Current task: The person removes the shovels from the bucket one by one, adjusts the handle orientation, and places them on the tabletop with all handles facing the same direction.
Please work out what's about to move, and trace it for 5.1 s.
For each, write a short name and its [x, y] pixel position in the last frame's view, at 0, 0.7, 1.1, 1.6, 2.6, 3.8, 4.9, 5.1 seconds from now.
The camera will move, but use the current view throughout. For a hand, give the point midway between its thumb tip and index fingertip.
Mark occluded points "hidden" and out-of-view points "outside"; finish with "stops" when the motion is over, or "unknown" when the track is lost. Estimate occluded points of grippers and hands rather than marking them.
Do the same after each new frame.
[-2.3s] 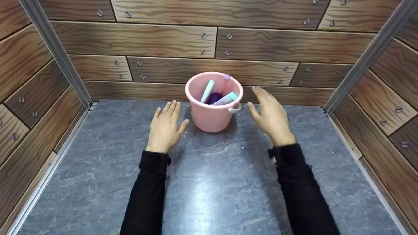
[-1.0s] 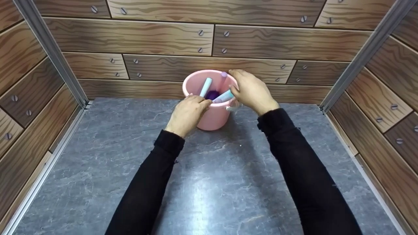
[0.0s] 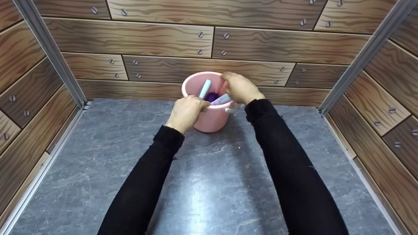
purple toy shovel with pink handle: [215, 94] [216, 96] [219, 93] [223, 86] [234, 75] [269, 81] [265, 104] [264, 107]
right hand: [230, 86] [228, 93] [230, 87] [232, 83] [247, 71] [288, 75] [279, 95] [277, 98]

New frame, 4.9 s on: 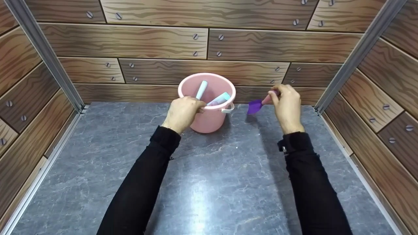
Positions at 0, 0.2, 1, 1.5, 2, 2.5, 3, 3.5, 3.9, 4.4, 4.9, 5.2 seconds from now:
purple toy shovel with pink handle: [261, 103] [259, 107] [259, 112] [259, 115] [259, 117] [256, 121] [253, 123] stops
right hand: [275, 94] [273, 98] [275, 104] [277, 110] [276, 118] [265, 126] [262, 132] [260, 136] [260, 140] [259, 135] [258, 122] [258, 115]

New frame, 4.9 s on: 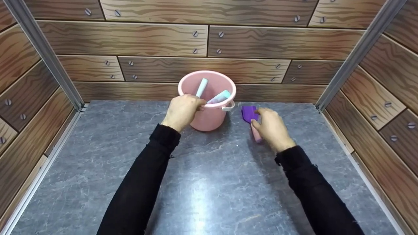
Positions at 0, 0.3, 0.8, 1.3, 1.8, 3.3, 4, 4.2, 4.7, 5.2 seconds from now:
light blue toy shovel with teal tip: [221, 96] [221, 96] [221, 96] [221, 96] [221, 96] [214, 99] stops
right hand: [258, 120] [258, 113] [255, 103] [249, 96] [237, 94] [229, 98] [228, 100] [228, 99] [223, 95] [223, 94]

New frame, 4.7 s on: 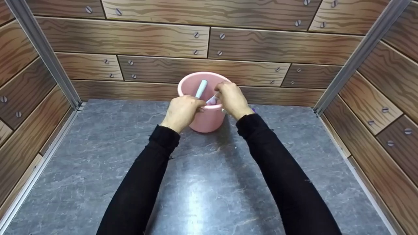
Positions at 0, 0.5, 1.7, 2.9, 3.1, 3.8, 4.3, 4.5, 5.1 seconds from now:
light blue toy shovel with teal tip: [213, 99] [215, 98] [222, 90] [230, 87] [232, 85] [236, 79] [240, 77] [243, 78] [252, 80]
right hand: [222, 97] [223, 96] [228, 86] [238, 77] [240, 75] [249, 72] [256, 75] [258, 77] [267, 85]

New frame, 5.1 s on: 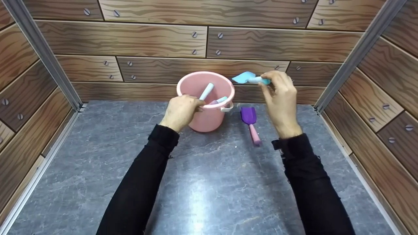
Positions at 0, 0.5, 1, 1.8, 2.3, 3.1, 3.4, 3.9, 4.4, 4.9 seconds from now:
light blue toy shovel with teal tip: [250, 79] [258, 87] [264, 95] [271, 105] [273, 110] [275, 117] [274, 118] [274, 120] [272, 121] [270, 122]
right hand: [265, 84] [270, 94] [276, 103] [283, 112] [284, 117] [285, 121] [285, 122] [285, 126] [282, 128] [277, 134]

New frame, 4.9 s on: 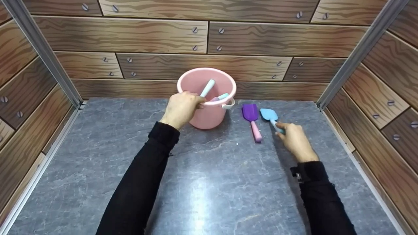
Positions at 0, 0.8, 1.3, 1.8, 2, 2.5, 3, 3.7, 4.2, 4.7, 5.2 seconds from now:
right hand: [279, 131] [277, 136] [278, 139] [276, 133] [275, 127] [269, 115] [257, 101] [237, 95] [226, 106] [220, 113] [222, 112]

